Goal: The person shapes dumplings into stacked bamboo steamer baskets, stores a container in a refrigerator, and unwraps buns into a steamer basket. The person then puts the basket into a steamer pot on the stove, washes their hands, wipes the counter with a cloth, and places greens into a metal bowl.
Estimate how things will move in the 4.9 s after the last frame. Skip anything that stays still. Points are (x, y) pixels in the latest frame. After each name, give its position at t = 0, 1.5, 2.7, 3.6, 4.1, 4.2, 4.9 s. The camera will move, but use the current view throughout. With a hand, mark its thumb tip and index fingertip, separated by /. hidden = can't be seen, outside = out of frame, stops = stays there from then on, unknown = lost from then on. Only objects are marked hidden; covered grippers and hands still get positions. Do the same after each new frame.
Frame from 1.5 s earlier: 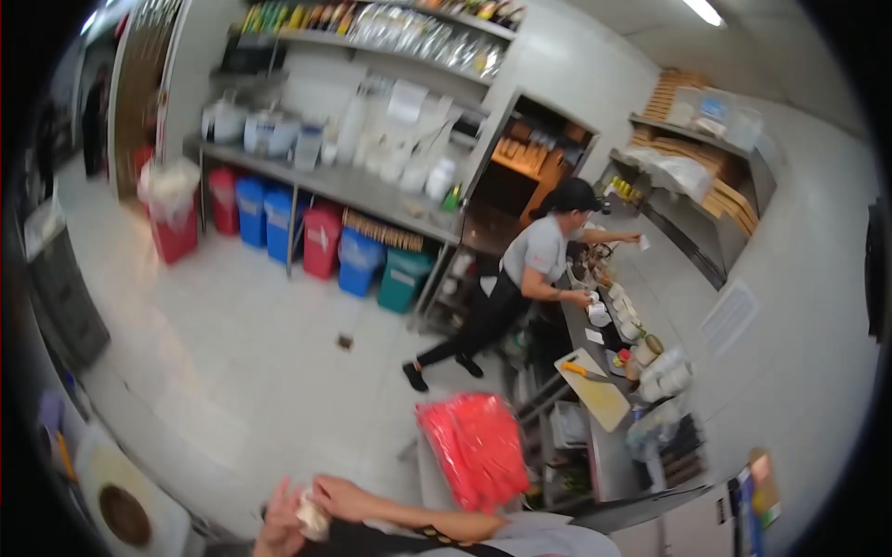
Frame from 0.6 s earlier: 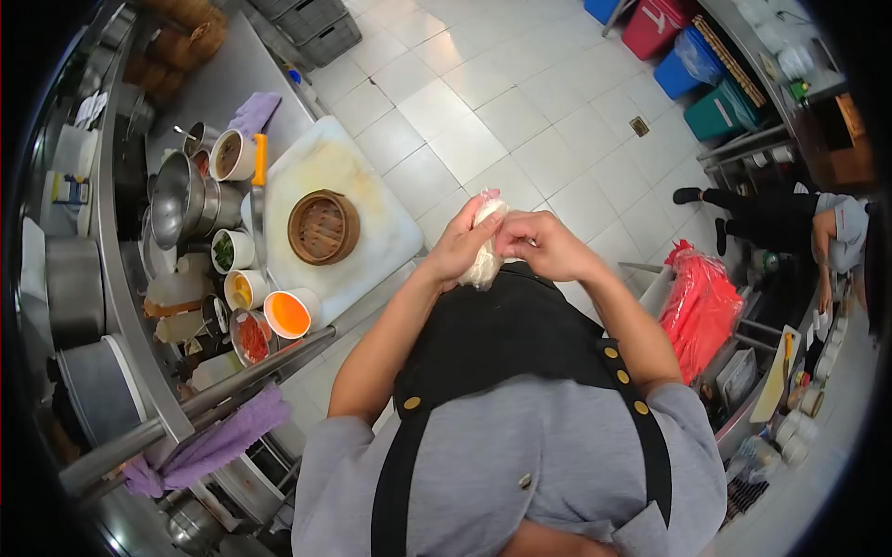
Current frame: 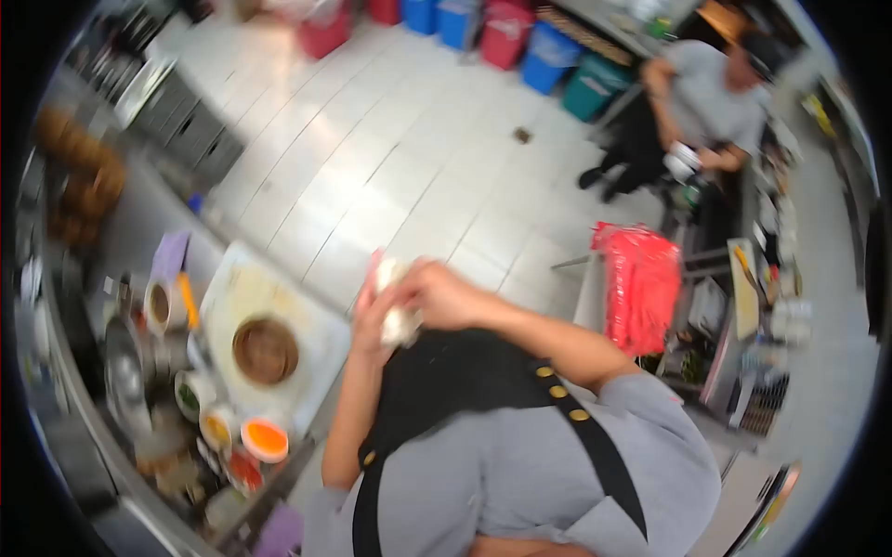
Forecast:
clear plastic bun wrapper: (396, 304) (379, 355) (262, 355) (216, 369) (211, 365) (204, 364) (233, 345)
left hand: (394, 282)/(378, 248) (383, 342)/(389, 308) (232, 345)/(234, 337) (228, 356)/(199, 372) (227, 356)/(194, 363) (219, 357)/(188, 363) (254, 345)/(212, 346)
right hand: (410, 300)/(399, 301) (381, 343)/(366, 326) (254, 348)/(253, 349) (226, 348)/(218, 350) (215, 354)/(211, 351) (213, 355)/(208, 350) (238, 336)/(232, 339)

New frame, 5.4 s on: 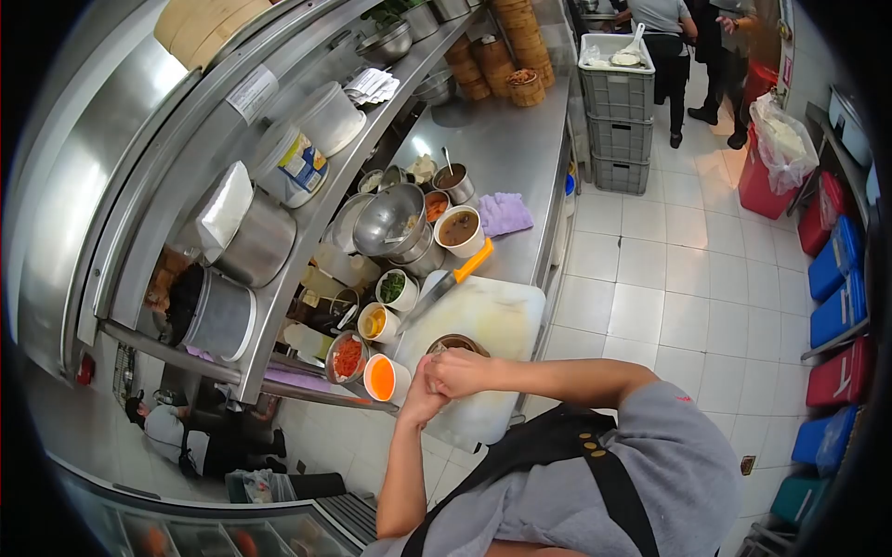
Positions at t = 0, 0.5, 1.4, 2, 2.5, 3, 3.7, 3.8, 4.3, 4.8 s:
white bun with orange dot: hidden hidden (434, 358) hidden hidden (426, 355) (415, 363) (418, 369) (441, 361) (436, 355)
plain white bun: hidden hidden (458, 358) hidden hidden (457, 352) (440, 362) (440, 365) (440, 380) (450, 372)
clear plastic bun wrapper: (418, 369) (406, 370) (447, 369) (450, 379) (436, 376) (432, 364) (414, 372) (413, 375) (425, 334) (498, 326)
left hand: (450, 395)/(430, 348) (409, 389)/(388, 354) (437, 385)/(426, 376) (425, 355)/(419, 353) (406, 353)/(404, 349) (430, 381)/(416, 367) (457, 384)/(392, 375) (459, 385)/(393, 374) (455, 385)/(394, 373) (455, 380)/(431, 355)
right hand: (439, 377)/(439, 374) (468, 324)/(470, 324) (437, 344)/(434, 336) (463, 349)/(457, 350) (429, 356)/(428, 353) (410, 343)/(410, 342) (407, 346)/(407, 343) (403, 350)/(403, 349) (423, 297)/(426, 296) (455, 351)/(441, 344)

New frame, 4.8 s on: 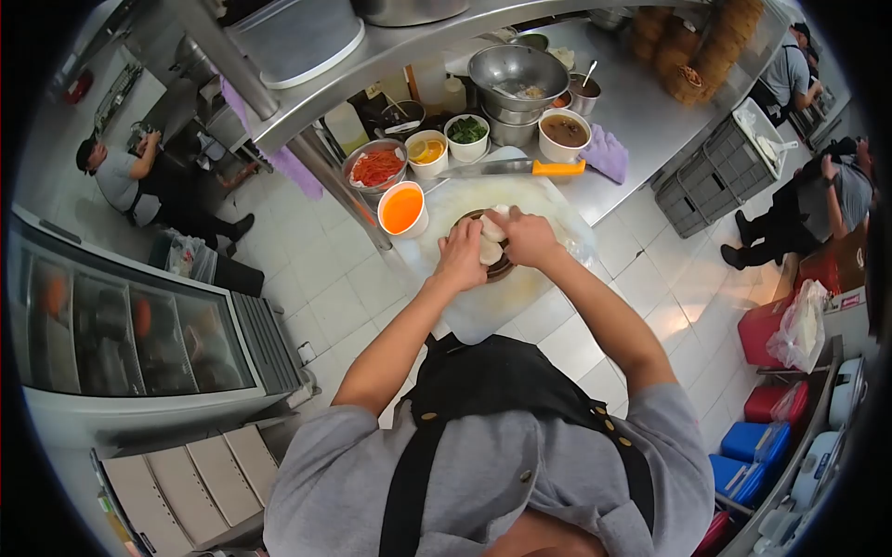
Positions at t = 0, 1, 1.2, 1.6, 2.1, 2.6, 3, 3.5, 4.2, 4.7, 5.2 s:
round bamboo steamer basket: (484, 245) (484, 245) (484, 245) (483, 245) (367, 322) (231, 340) (204, 289) (189, 249) (163, 181) (176, 123) (185, 96)
white bun with orange dot: (493, 227) (548, 252) (545, 252) (489, 254) (363, 339) (231, 353) (208, 298) (186, 248) (162, 186) (174, 127) (182, 99)
plain white bun: (488, 251) (488, 225) (491, 230) (484, 229) (365, 306) (221, 326) (195, 278) (184, 245) (161, 174) (177, 118) (186, 92)
clear plastic bun wrapper: (564, 244) (561, 288) (558, 289) (496, 264) (390, 225) (220, 301) (218, 247) (171, 255) hidden hidden hidden
left hand: (483, 261)/(481, 222) (488, 237)/(494, 206) (486, 242)/(490, 209) (463, 254)/(453, 245) (336, 314)/(337, 285) (217, 338)/(215, 310) (195, 301)/(190, 289) (181, 260)/(179, 264) (159, 187)/(160, 182) (174, 126)/(173, 121) (181, 100)/(181, 94)
right hand: (508, 235)/(499, 219) (550, 255)/(552, 259) (548, 252)/(548, 256) (491, 256)/(500, 253) (384, 217)/(384, 210) (213, 301)/(217, 301) (217, 231)/(214, 230) (174, 261)/(167, 260) (165, 166)/(164, 168) (183, 117)/(186, 110) (191, 92)/(195, 86)

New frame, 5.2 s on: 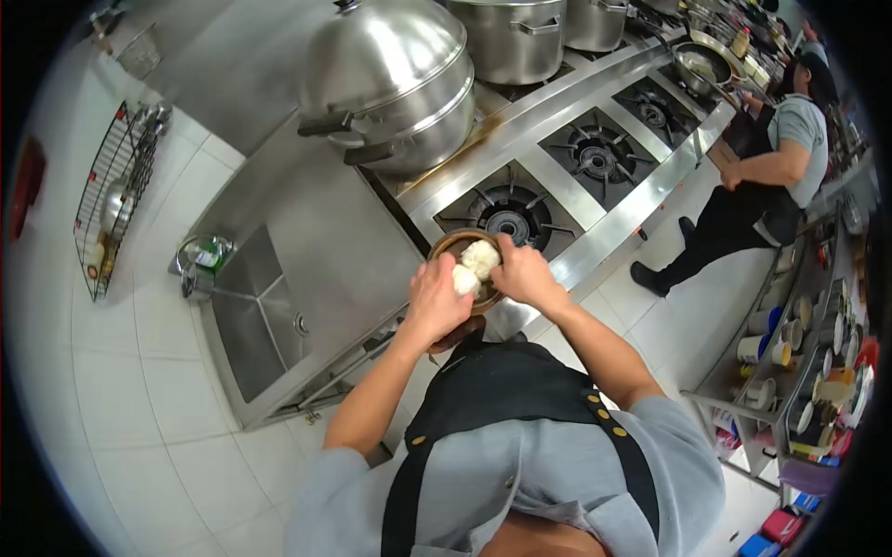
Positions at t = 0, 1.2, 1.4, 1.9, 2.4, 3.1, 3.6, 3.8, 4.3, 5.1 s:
round bamboo steamer basket: (468, 270) (407, 28) (389, 56) (366, 81) hidden hidden hidden hidden hidden hidden
white bun with orange dot: (463, 280) (398, 28) (383, 57) (360, 83) hidden hidden hidden hidden hidden hidden
plain white bun: (481, 259) (429, 4) (399, 39) (376, 70) hidden hidden hidden hidden hidden hidden
domed steel steamer lid: (383, 58) (356, 16) (352, 13) (365, 45) (369, 56) stops
chrome faucet handle: (190, 287) (190, 287) (190, 287) (190, 287) (190, 287) (190, 287) (205, 252) (221, 248) stops
left hand: (469, 289)/(453, 261) outside outside outside (319, 53)/(312, 37) (287, 391)/(284, 392) (216, 270)/(201, 252) (223, 276)/(224, 274) (220, 271)/(225, 270) (218, 286)/(219, 281)
right hand: (501, 262)/(505, 238) (465, 9)/outside (416, 40)/(421, 26) (556, 79)/(554, 61) (616, 253)/(608, 258) (606, 272)/(617, 269) (372, 300)/(372, 284) (266, 311)/(261, 296) (204, 286)/(204, 283) (228, 282)/(234, 284)

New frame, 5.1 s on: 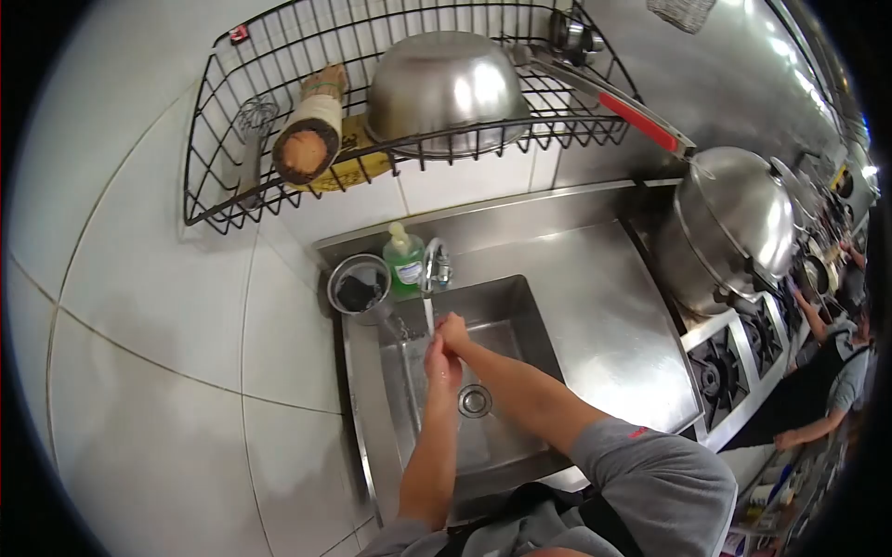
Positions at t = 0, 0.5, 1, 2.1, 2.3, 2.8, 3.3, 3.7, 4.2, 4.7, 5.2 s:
left hand: (442, 329)/(443, 322) (434, 325)/(437, 325) (452, 416)/(455, 406) (693, 536)/(690, 541) (709, 530)/(707, 531) (725, 537)/(730, 525) unknown
right hand: (434, 323)/(437, 328) (435, 298)/(431, 284) (472, 384)/(469, 373) outside outside unknown

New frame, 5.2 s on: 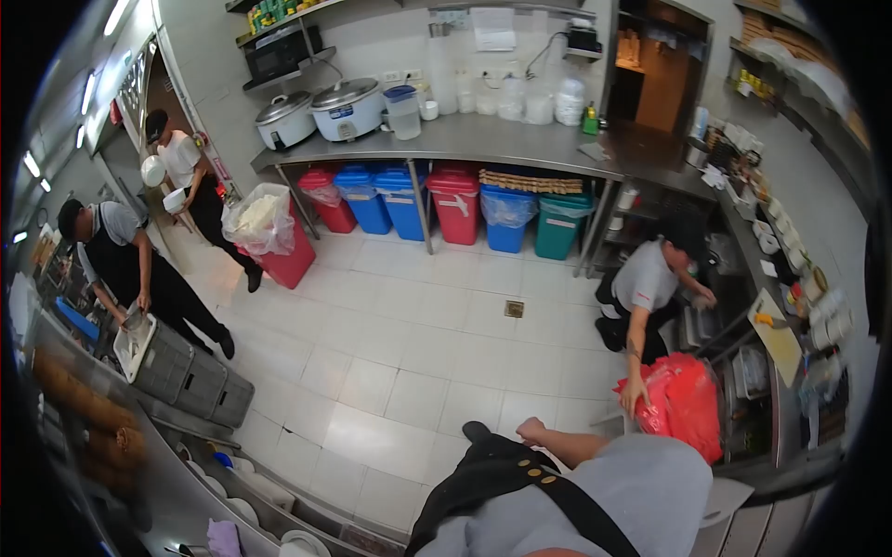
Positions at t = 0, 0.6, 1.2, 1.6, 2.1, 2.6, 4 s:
small purple cloth: (223, 538) (223, 538) (214, 537) (202, 468) (203, 364) (176, 438) (203, 523)
left hand: (404, 526)/(392, 525) (349, 464)/(348, 468) (194, 488)/(190, 488) (181, 388)/(182, 385) (175, 369)/(184, 361) (167, 439)/(162, 437) (185, 513)/(177, 520)
right hand: (508, 427)/(506, 432) (415, 421)/(417, 416) (220, 431)/(221, 436) (201, 382)/(200, 379) (154, 373)/(149, 379) (165, 432)/(163, 430) unknown

